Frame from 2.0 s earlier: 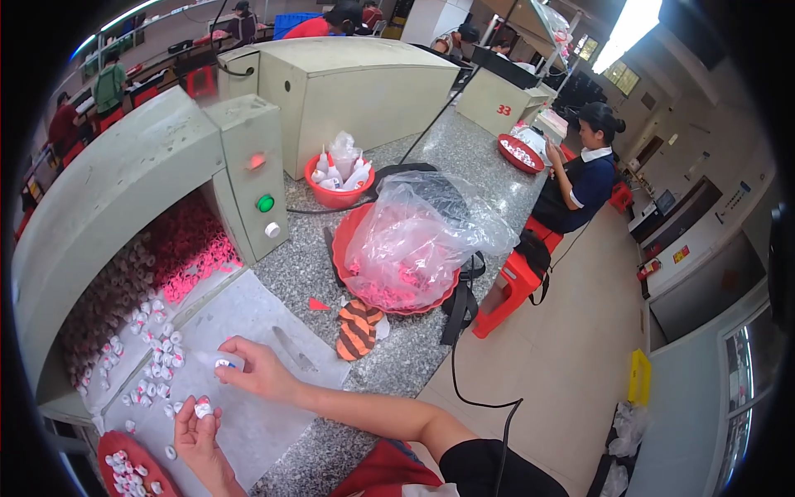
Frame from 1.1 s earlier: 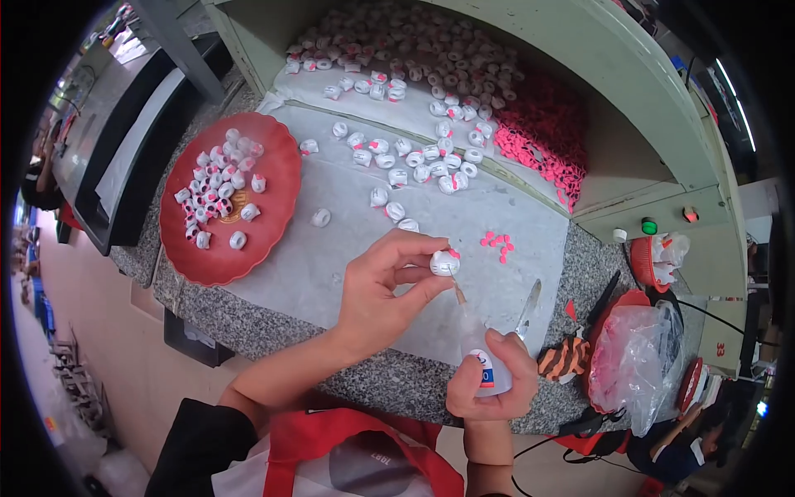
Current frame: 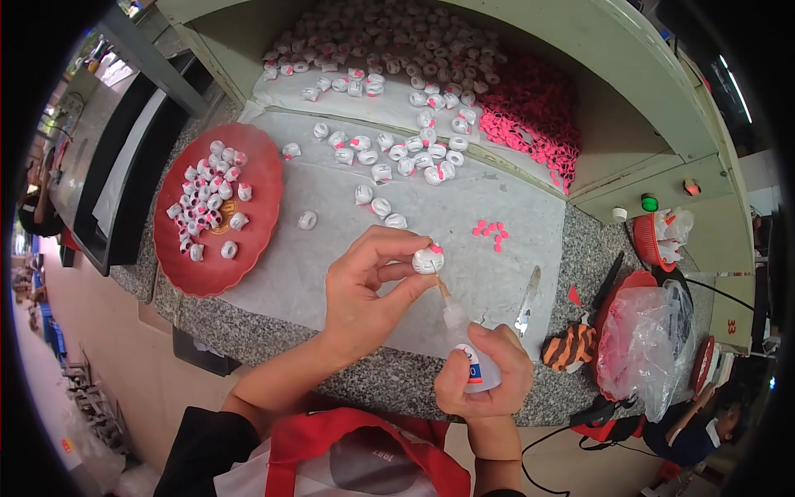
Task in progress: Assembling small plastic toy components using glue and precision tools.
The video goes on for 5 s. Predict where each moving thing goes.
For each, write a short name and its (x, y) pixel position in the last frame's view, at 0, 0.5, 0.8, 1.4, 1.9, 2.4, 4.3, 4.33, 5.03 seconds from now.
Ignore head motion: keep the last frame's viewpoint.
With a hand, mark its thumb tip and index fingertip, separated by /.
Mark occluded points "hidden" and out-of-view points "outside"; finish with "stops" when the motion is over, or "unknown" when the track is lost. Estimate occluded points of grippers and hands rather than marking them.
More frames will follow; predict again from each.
small glue bottle with blue label: (472, 360) (475, 361) (460, 363) (476, 348) (485, 385) (458, 422) (406, 443) stops
white toy cat head with pink bow: (429, 261) (428, 261) (420, 259) (405, 233) stops
orange and brown striped cloth: (569, 348) (569, 348) (569, 348) (569, 348) (562, 353) (546, 379) (560, 340) stops
thin metal blade: (528, 299) (528, 299) (528, 299) (528, 299) (528, 299) (528, 299) hidden hidden (430, 411)
right hand: (450, 348)/(479, 325) (463, 350)/(484, 327) (453, 353)/(466, 327) (461, 352)/(484, 334) (566, 357)/(569, 346) (562, 376)/(560, 375) (523, 377)/(525, 372) (496, 397)/(495, 392) (455, 417)/(449, 411)

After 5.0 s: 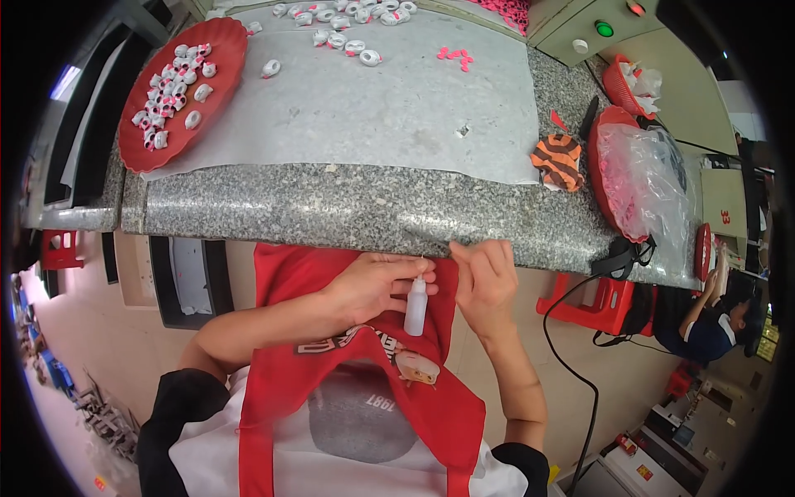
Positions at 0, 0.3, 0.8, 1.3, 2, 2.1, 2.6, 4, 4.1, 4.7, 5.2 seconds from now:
small glue bottle with blue label: (415, 308) (415, 310) (414, 311) (408, 312) (412, 311) (404, 314) (430, 146) (466, 104) stops
white toy cat head with pink bow: (369, 57) (369, 57) (369, 57) (369, 57) (369, 57) (369, 57) (369, 57) (391, 32) stops
thin metal blade: (432, 237) (427, 232) (417, 245) (420, 249) (416, 249) (443, 215) (529, 150) stops
left hand: (421, 261)/(430, 266) (423, 263)/(430, 267) (422, 263)/(427, 264) (423, 265)/(426, 265) (429, 266)/(426, 268) (424, 272)/(420, 277) (438, 109)/(434, 102) (385, 60)/(377, 24) stops
right hand: (463, 262)/(455, 249) (460, 256)/(454, 243) (450, 267)/(445, 247) (452, 262)/(446, 245) (461, 256)/(452, 246) (484, 228)/(479, 218) (426, 165)/(425, 125) (449, 110)/(469, 75) (445, 107)/(465, 67) (437, 106)/(462, 65) (439, 109)/(458, 66)

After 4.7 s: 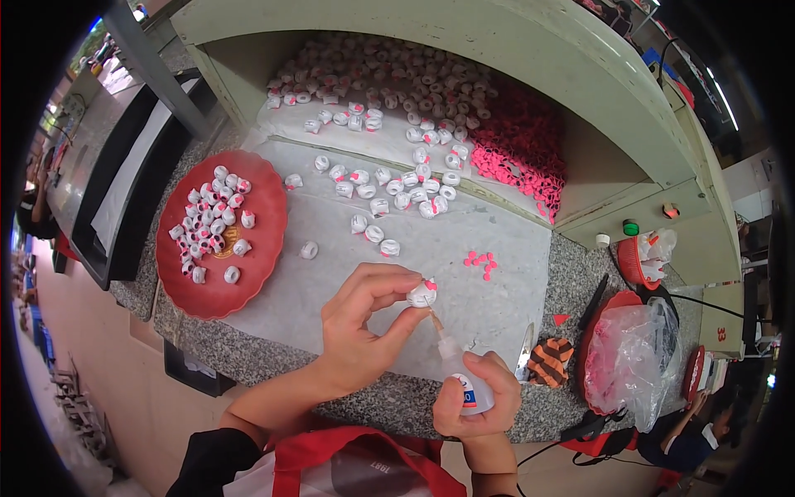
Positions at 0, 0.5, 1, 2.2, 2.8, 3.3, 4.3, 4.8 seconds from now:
small glue bottle with blue label: (465, 381) (465, 385) (472, 381) (475, 384) (523, 301) (499, 282) (497, 333) (493, 338)
white toy cat head with pink bow: (422, 293) (421, 292) (422, 293) (419, 290) (437, 308) (436, 302) (442, 310) (452, 316)
tiny pink toy sunglasses: (487, 272) (487, 272) (487, 272) (487, 272) (487, 272) (473, 287) (443, 319) (455, 321)
left hand: (415, 309)/(412, 280) (412, 307)/(412, 279) (415, 311)/(412, 278) (413, 312)/(408, 269) (431, 321)/(432, 289) (432, 319)/(435, 288) (433, 323)/(444, 295) (439, 330)/(451, 303)
right hand: (446, 376)/(473, 353) (446, 379)/(469, 356) (451, 373)/(476, 349) (456, 373)/(478, 351) (505, 292)/(513, 281) (490, 283)/(499, 274) (451, 325)/(466, 319) (454, 330)/(464, 314)

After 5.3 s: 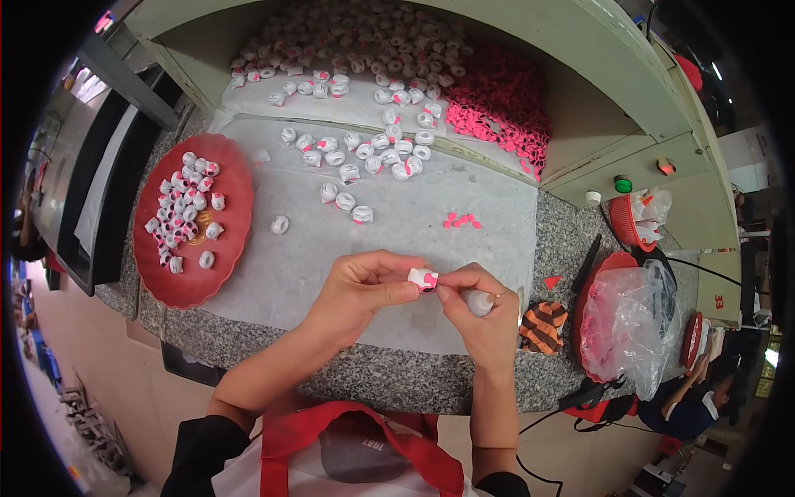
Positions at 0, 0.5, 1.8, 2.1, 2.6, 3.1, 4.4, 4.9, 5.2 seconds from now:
small glue bottle with blue label: (478, 302) (477, 300) (477, 358) (471, 357) (465, 357) (476, 356) (490, 242) (481, 299) (480, 304)
white toy cat head with pink bow: (422, 278) (430, 294) hidden hidden hidden hidden hidden hidden hidden
white toy cat head with pink bow: (363, 214) (363, 214) (408, 264) (408, 266) (407, 266) (406, 264) (410, 267) (417, 262) (426, 274)
tiny pink toy sunglasses: (463, 219) (463, 219) (463, 219) (463, 219) (463, 219) (463, 219) hidden (423, 285) (423, 281)
left hand: (412, 290)/(419, 265) (417, 313)/(419, 281) (407, 283)/(399, 247) (405, 282)/(397, 246) (404, 280)/(403, 250) (405, 283)/(399, 244) (408, 288)/(405, 248) (411, 282)/(416, 248) (413, 288)/(423, 255)
right hand: (436, 296)/(443, 274) (432, 307)/(446, 286) (460, 351)/(486, 324) (450, 347)/(476, 323) (447, 349)/(469, 324) (456, 347)/(477, 321) (469, 241)/(478, 225) (436, 288)/(441, 281) (438, 287)/(446, 279)

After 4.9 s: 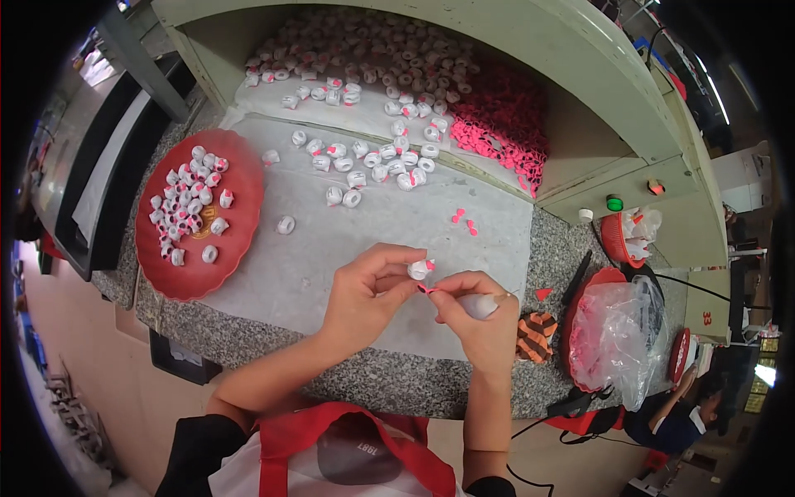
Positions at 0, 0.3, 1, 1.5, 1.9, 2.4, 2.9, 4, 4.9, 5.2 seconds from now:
small glue bottle with blue label: (479, 304) (478, 310) (469, 312) (466, 309) (474, 312) (479, 305) (458, 293) (471, 349) (477, 348) (479, 352)
white toy cat head with pink bow: (420, 268) (429, 279) (427, 285) (424, 282) (433, 292) (435, 293) (230, 196) hidden hidden hidden
white toy cat head with pink bow: (352, 198) (352, 198) (352, 198) (352, 198) (352, 198) (352, 198) (352, 198) (413, 262) stops
left hand: (413, 287)/(419, 255) (416, 292)/(427, 261) (419, 295)/(433, 271) (415, 291)/(428, 263) (417, 295)/(422, 270) (421, 303)/(425, 281) (232, 204)/(227, 187) (407, 280)/(408, 245) (405, 280)/(411, 245) (408, 285)/(410, 247)
right hand: (437, 294)/(442, 286) (439, 292)/(447, 285) (434, 299)/(440, 284) (434, 294)/(440, 283) (428, 308)/(446, 282) (435, 305)/(448, 284) (419, 288)/(436, 270) (449, 341)/(476, 319) stops

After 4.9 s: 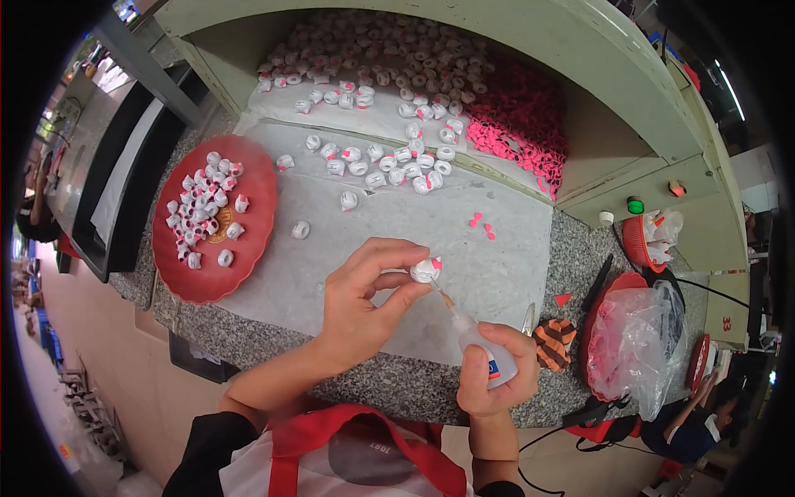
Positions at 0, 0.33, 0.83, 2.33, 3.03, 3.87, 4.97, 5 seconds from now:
small glue bottle with blue label: (488, 358) (490, 362) (495, 360) (486, 322) (492, 316) (499, 314) (483, 297) (483, 295)
white toy cat head with pink bow: (426, 270) (429, 270) (428, 270) (438, 271) (446, 283) (454, 291) (257, 206) (247, 206)
tiny pink toy sunglasses: (489, 231) (489, 231) (489, 231) (441, 293) (454, 287) (455, 287) hidden hidden
left hand: (418, 286)/(423, 251) (421, 291)/(423, 253) (421, 292)/(423, 251) (426, 286)/(436, 259) (434, 296)/(448, 265) (441, 305)/(447, 272) (284, 231)/(280, 211) (249, 215)/(244, 193)
right hand: (463, 349)/(487, 327) (466, 349)/(490, 329) (475, 348)/(495, 327) (452, 300)/(454, 293) (452, 299)/(462, 282) (453, 302)/(467, 284) (445, 292)/(459, 279) (451, 291)/(465, 276)

